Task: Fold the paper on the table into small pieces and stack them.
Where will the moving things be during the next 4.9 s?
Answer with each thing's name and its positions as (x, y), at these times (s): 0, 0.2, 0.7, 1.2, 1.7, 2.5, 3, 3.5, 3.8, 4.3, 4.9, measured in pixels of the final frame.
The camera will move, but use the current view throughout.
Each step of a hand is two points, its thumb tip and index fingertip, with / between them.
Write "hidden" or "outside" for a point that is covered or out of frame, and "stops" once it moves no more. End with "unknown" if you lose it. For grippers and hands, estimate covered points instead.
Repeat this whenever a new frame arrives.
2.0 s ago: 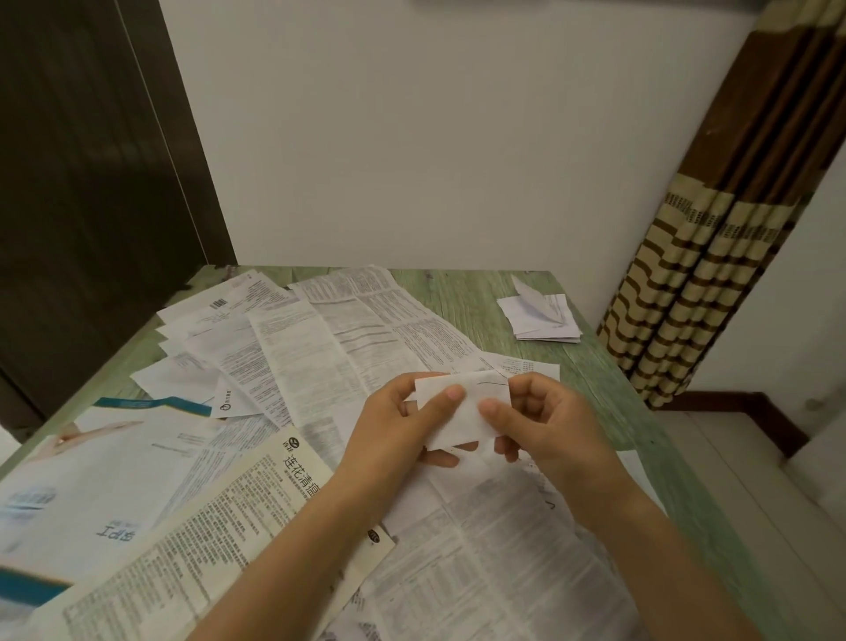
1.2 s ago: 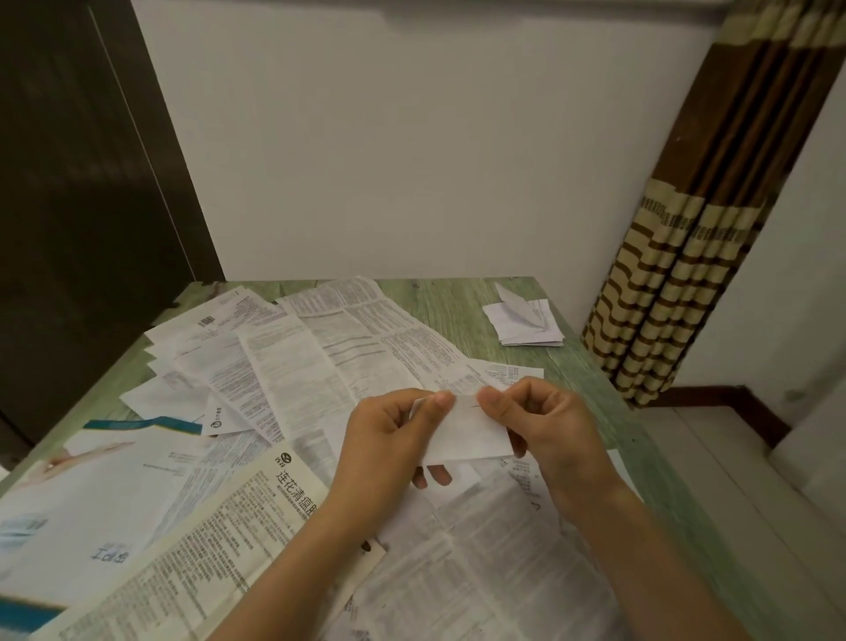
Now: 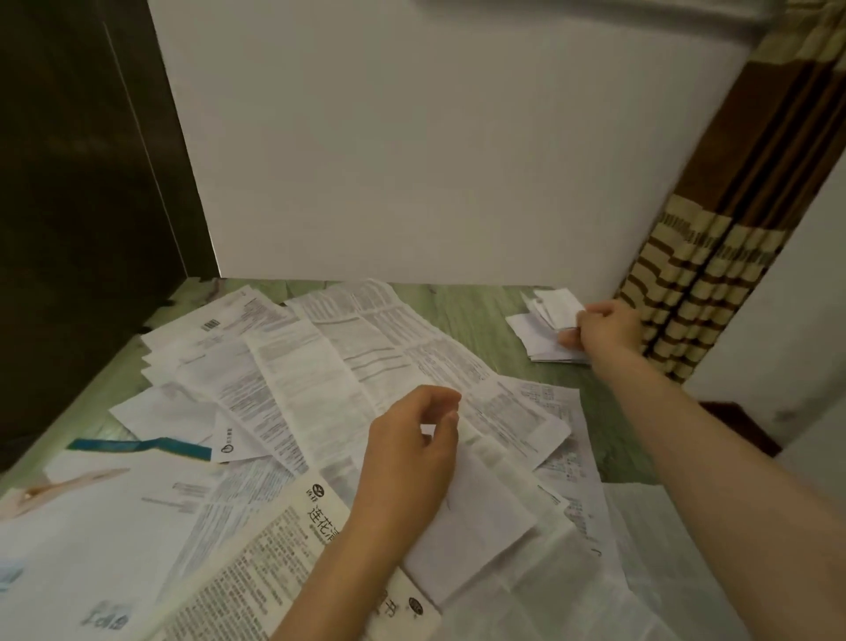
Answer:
small white folded paper: (559, 309) (552, 333) (547, 322) (534, 317) (544, 323) stops
small white printed leaflet with a pen mark: (463, 513) (463, 513) (463, 513) (463, 513) (463, 513) (490, 439) (506, 434) (514, 467) (497, 475) (518, 523) (478, 469)
left hand: (451, 406)/(470, 390) (460, 400)/(477, 389) (452, 415)/(467, 401) (427, 376)/(450, 370) (402, 390)/(419, 378) (482, 425)/(460, 373) (481, 426)/(495, 452) (445, 424)/(482, 426) (471, 427)/(473, 444) (521, 452)/(513, 470) (455, 396)/(455, 425)
right hand: (585, 320)/(586, 312) (571, 337)/(579, 337) (516, 336)/(511, 325) (511, 321)/(531, 284) (526, 439)/(523, 386) (525, 439)/(524, 415) (529, 440)/(512, 418) (532, 469)/(539, 477) (528, 478)/(519, 487) (505, 462)/(509, 484) (546, 447)/(529, 465)

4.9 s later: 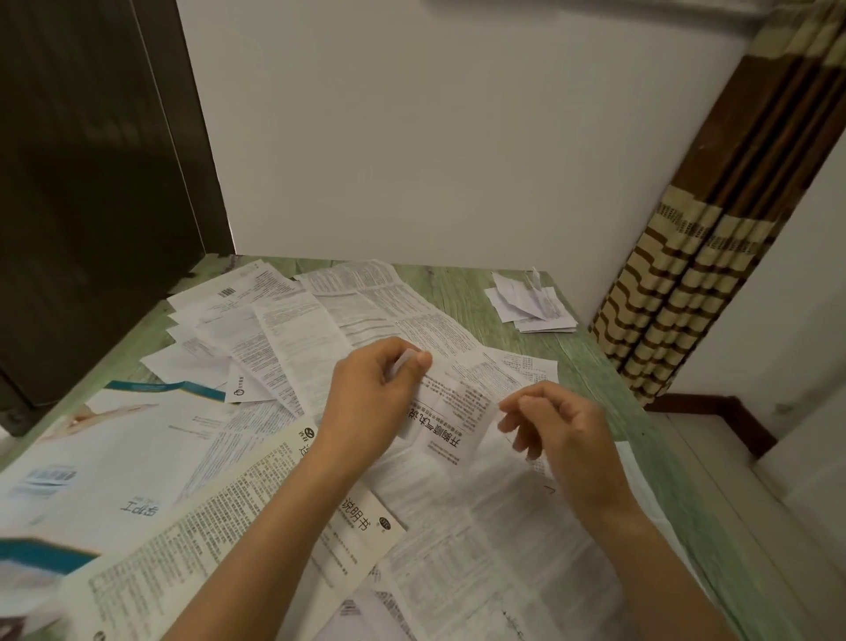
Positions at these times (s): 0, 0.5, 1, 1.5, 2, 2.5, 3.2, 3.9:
small white printed leaflet with a pen mark: (449, 410) (502, 401) (499, 417) (484, 411) (485, 426) (493, 425) (570, 340) (572, 351)
left hand: (432, 348)/(432, 374) (492, 404)/(492, 404) (461, 380)/(487, 400) (481, 396)/(488, 398) (498, 403)/(497, 408) (479, 386)/(489, 404) (431, 366)/(454, 375) (414, 364)/(433, 352)
right hand: (511, 395)/(494, 409) (510, 383)/(504, 391) (520, 413)/(516, 417) (487, 405)/(488, 394) (495, 396)/(493, 410) (506, 386)/(506, 411) (590, 357)/(586, 348) (597, 345)/(600, 366)

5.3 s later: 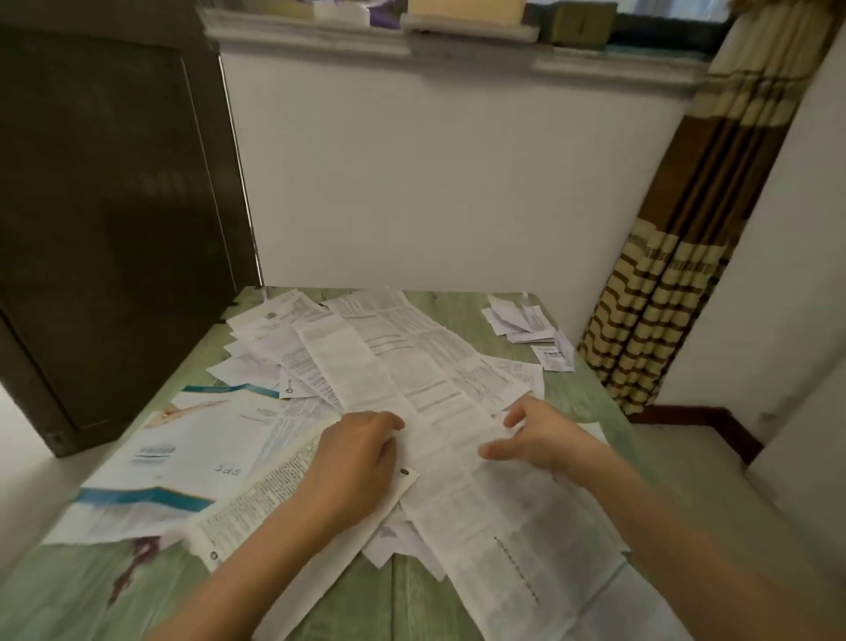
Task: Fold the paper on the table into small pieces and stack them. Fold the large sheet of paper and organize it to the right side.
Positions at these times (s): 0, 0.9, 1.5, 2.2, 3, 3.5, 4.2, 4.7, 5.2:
large long printed instruction sheet: (436, 456) (430, 424) (400, 391) (411, 439) (404, 484) (397, 491) (420, 496) (410, 506) (396, 507)
left hand: (392, 425)/(405, 409) (305, 271)/(356, 291) (394, 259)/(364, 235) (289, 398)/(295, 397) (292, 419)/(291, 429) (306, 430)/(301, 442) (307, 448)/(298, 471) (314, 451)/(293, 480) (310, 448)/(299, 446)
right hand: (475, 445)/(501, 421) (484, 312)/(484, 311) (431, 203)/(441, 187) (548, 370)/(549, 366) (529, 448)/(540, 445) (518, 459)/(528, 448) (353, 483)/(360, 431) (444, 472)/(463, 421) (407, 475)/(420, 419)

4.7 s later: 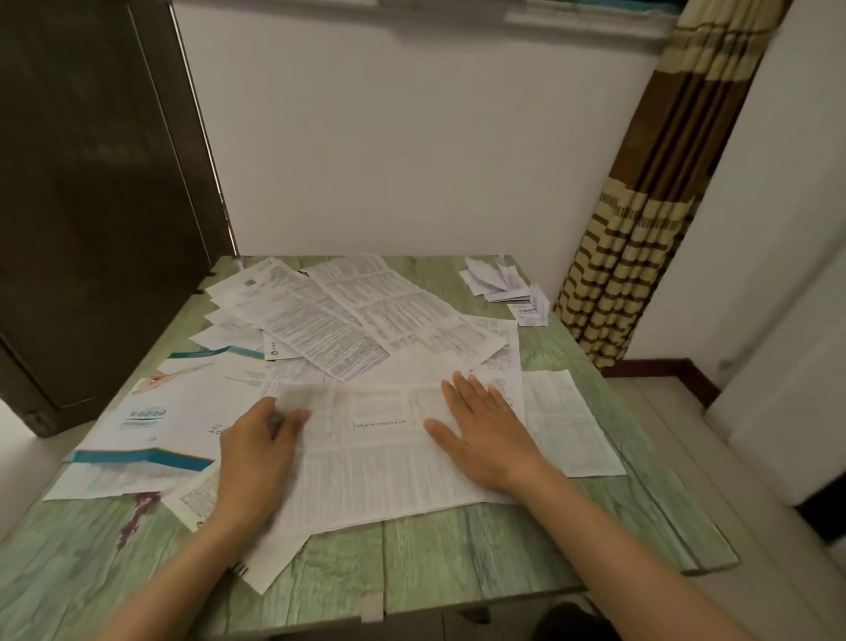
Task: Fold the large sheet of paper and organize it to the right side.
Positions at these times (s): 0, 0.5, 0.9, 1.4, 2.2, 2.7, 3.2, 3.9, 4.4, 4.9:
left hand: (304, 405)/(286, 433) (301, 403)/(289, 402) (303, 405)/(292, 408) (329, 417)/(335, 399) (360, 437)/(347, 395) (360, 437)/(346, 398) (361, 435)/(346, 400) (362, 436)/(345, 402) (363, 437)/(345, 402) (363, 435)/(350, 394)
right hand: (428, 419)/(444, 373) (393, 421)/(404, 373) (340, 466)/(340, 406) (343, 456)/(341, 408) (433, 441)/(444, 389) (489, 419)/(495, 381) (496, 393)/(490, 379) (505, 436)/(491, 389) (507, 449)/(493, 425) (524, 481)/(506, 405)

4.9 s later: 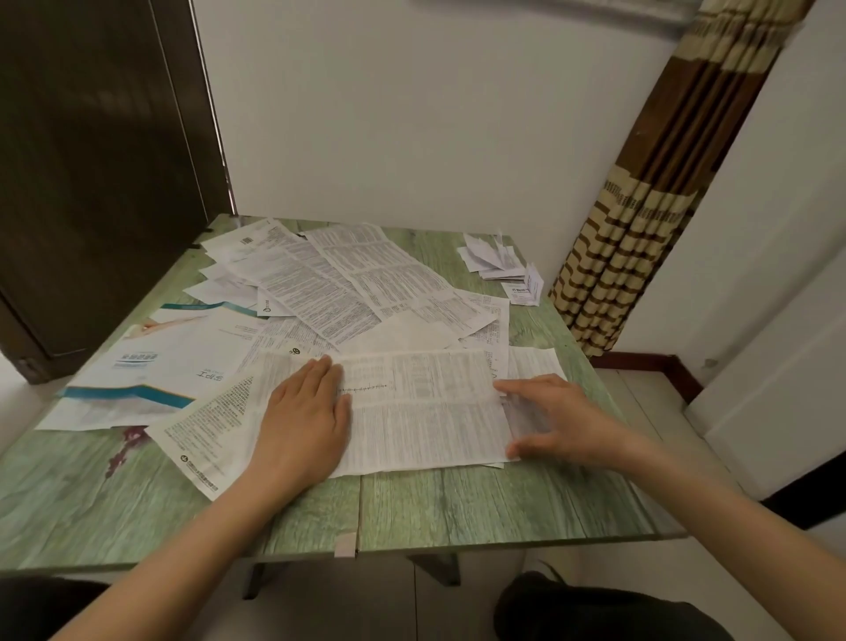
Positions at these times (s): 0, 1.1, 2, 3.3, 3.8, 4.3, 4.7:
large long printed instruction sheet: (379, 411) (380, 406) (313, 394) (318, 372) (346, 366) (347, 374) (356, 374)
left hand: (347, 391)/(339, 354) (343, 410)/(368, 397) (290, 322)/(322, 360) (287, 356)/(292, 352) (301, 353)/(249, 277) (305, 365)/(274, 284) (275, 345)/(287, 321)
right hand: (499, 446)/(490, 375) (462, 424)/(495, 394) (332, 363)/(324, 382) (346, 361)/(346, 357) (398, 356)/(396, 350) (391, 377)/(403, 326) (398, 378)/(413, 328)

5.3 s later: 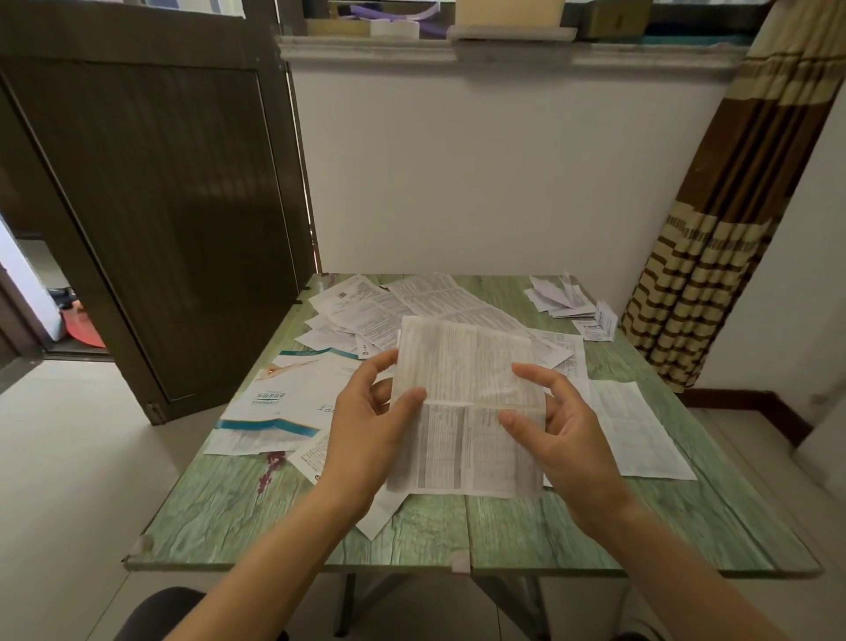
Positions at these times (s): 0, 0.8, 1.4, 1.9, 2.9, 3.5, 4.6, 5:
large long printed instruction sheet: (467, 407) (470, 416) (472, 434) (476, 443) (492, 421) (492, 425) (470, 475) (490, 491)
left hand: (424, 383)/(412, 351) (416, 383)/(399, 354) (453, 413)/(446, 398) (459, 422)/(454, 402) (413, 391)/(420, 379) (421, 391)/(439, 395) (392, 452)/(406, 468) (429, 406)/(453, 410)
right hand: (498, 413)/(508, 367) (501, 404)/(520, 373) (497, 419)/(486, 395) (490, 424)/(490, 401) (510, 414)/(506, 391) (510, 415)/(510, 394) (553, 466)/(549, 478) (471, 458)/(473, 454)

